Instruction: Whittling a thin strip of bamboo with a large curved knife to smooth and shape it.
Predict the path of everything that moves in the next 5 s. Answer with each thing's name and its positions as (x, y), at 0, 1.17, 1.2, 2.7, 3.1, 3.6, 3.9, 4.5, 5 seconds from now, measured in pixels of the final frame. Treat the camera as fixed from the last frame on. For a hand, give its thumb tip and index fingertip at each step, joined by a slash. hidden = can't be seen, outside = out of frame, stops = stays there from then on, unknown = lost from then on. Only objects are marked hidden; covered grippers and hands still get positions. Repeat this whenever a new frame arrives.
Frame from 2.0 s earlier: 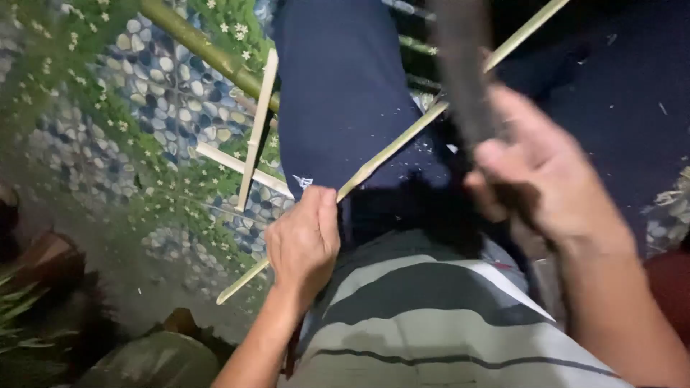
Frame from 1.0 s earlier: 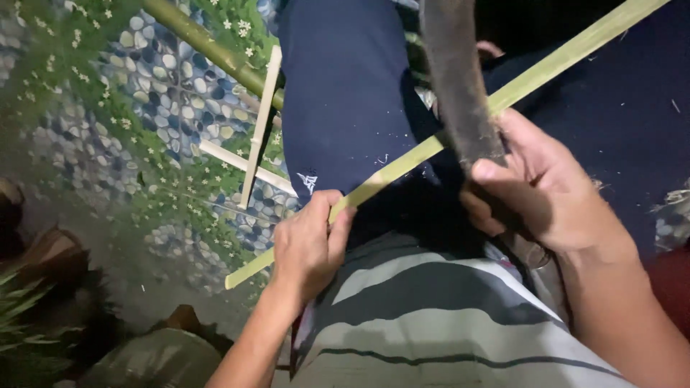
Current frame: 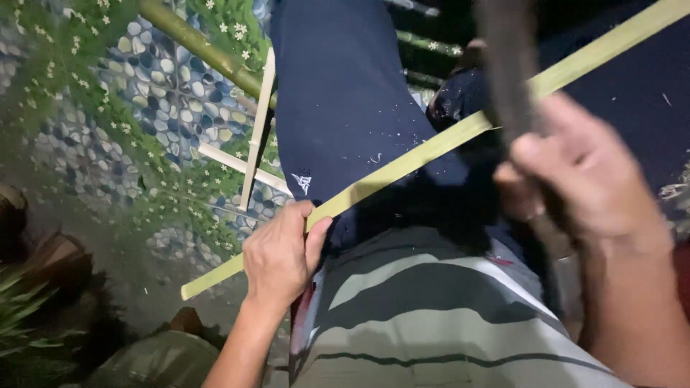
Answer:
long thin bamboo strip: (431, 149) (454, 151) (454, 151) (411, 175) (415, 183) (404, 191) (393, 186) (387, 188) (422, 170)
large curved knife: (515, 108) (410, 153) (410, 154) (477, 113) (537, 102) (524, 109) (461, 120) (451, 126) (429, 127)
left hand: (324, 223)/(308, 220) (342, 225)/(336, 231) (341, 226)/(335, 233) (315, 241)/(334, 210) (326, 253)/(344, 212) (311, 257)/(336, 221) (303, 250)/(327, 213) (303, 256)/(317, 217) (332, 240)/(347, 200)
right hand: (519, 148)/(499, 90) (443, 214)/(437, 215) (442, 215)/(440, 217) (485, 167)/(468, 154) (538, 137)/(527, 137) (525, 140)/(540, 173) (470, 178)/(443, 140) (467, 179)/(470, 176) (449, 191)/(447, 194)

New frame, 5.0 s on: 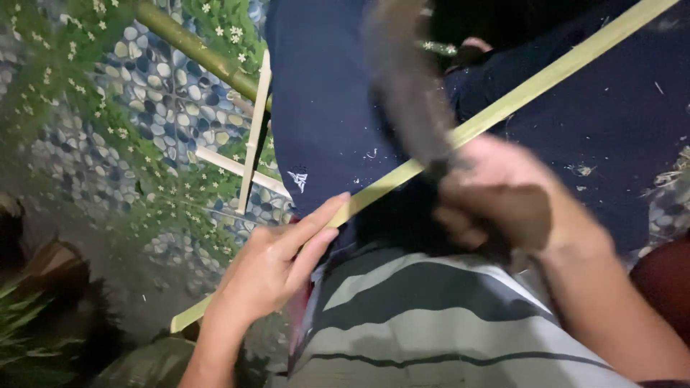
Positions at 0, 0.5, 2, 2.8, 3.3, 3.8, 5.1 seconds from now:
long thin bamboo strip: (415, 167) (417, 168) (437, 155) (437, 163) (444, 165) (442, 160) (446, 151)
large curved knife: (420, 124) (527, 87) (481, 107) (549, 90) (547, 95) (475, 106) (392, 141)
left hand: (327, 238)/(341, 198) (329, 245)/(339, 205) (352, 216)/(352, 207) (353, 231)/(349, 216) (355, 232)/(357, 215) (359, 224)/(359, 205) (331, 223)/(333, 203)
right hand: (441, 186)/(440, 190) (531, 125)/(534, 125) (493, 154)/(490, 152) (549, 120)/(566, 130) (548, 124)/(517, 110) (489, 159)/(499, 183) (427, 210)/(440, 233)

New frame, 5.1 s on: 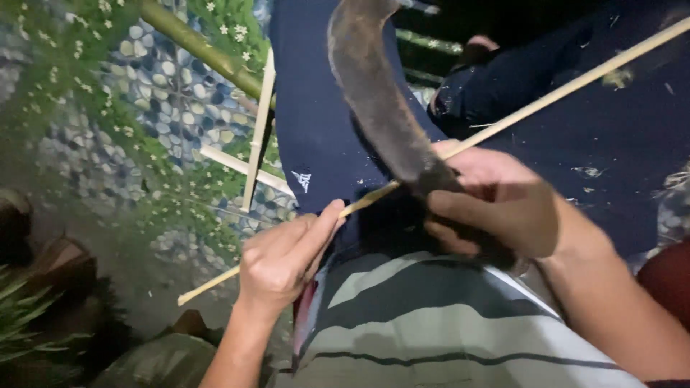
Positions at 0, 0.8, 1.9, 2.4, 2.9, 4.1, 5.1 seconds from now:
long thin bamboo strip: (451, 151) (408, 166) (373, 165) (378, 145) (405, 124) (400, 146) (444, 151)
large curved knife: (397, 140) (434, 126) (402, 144) (411, 133) (376, 144) (538, 104) (476, 109)
left hand: (333, 222)/(336, 202) (312, 233)/(310, 213) (345, 231)/(331, 211) (313, 192)/(321, 192) (336, 191)/(337, 212) (327, 207)/(311, 239) (357, 224)/(364, 271)
right hand: (431, 211)/(445, 235) (451, 172)/(420, 147) (465, 247)/(492, 225) (474, 231)/(491, 215) (456, 239)/(489, 244) (527, 164)/(548, 181) (497, 202)/(522, 215)

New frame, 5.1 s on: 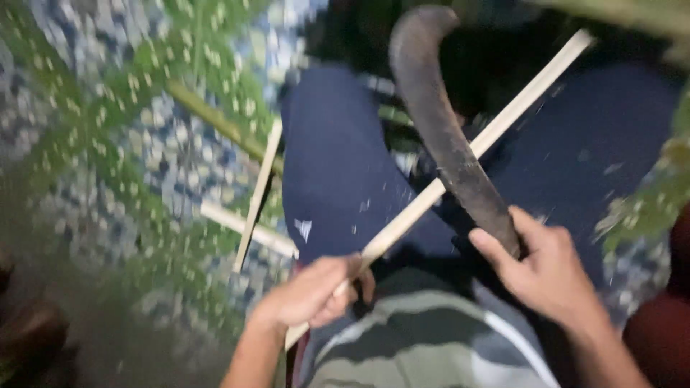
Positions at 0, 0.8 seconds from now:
long thin bamboo strip: (431, 194) (459, 285)
large curved knife: (455, 162) (531, 203)
left hand: (359, 255)/(365, 301) (394, 313)/(382, 349)
right hand: (479, 238)/(501, 249) (529, 286)/(545, 300)

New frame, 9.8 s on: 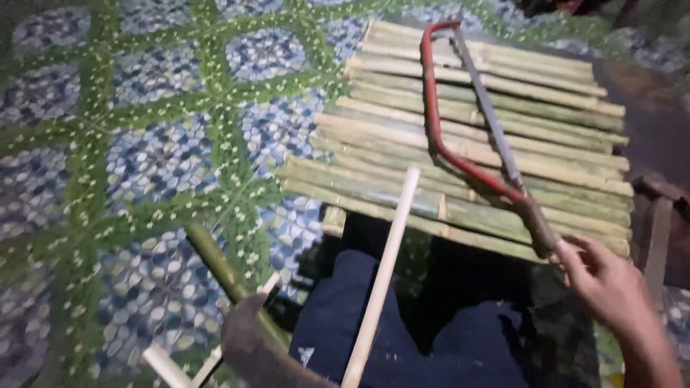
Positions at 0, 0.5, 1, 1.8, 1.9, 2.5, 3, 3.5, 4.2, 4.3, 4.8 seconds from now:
long thin bamboo strip: (370, 323) (387, 362) (394, 357) (393, 376) (402, 358) (386, 380) (394, 384) (404, 379) outside (402, 383) outside
large curved knife: (296, 377) outside (391, 377) (420, 334) (403, 373) (479, 302) (485, 298) (450, 326) (488, 301) (468, 318) (511, 300)
red-framed bow saw: (471, 135) (467, 239) stops
left hand: (289, 334)/(276, 353) outside outside outside outside outside outside outside outside outside outside
right hand: (560, 252)/(559, 245) outside outside outside/(468, 387) outside outside/(509, 352) outside/(514, 358) outside/(497, 374) (519, 382)/(511, 355) outside/(500, 374) (531, 368)/(518, 348)

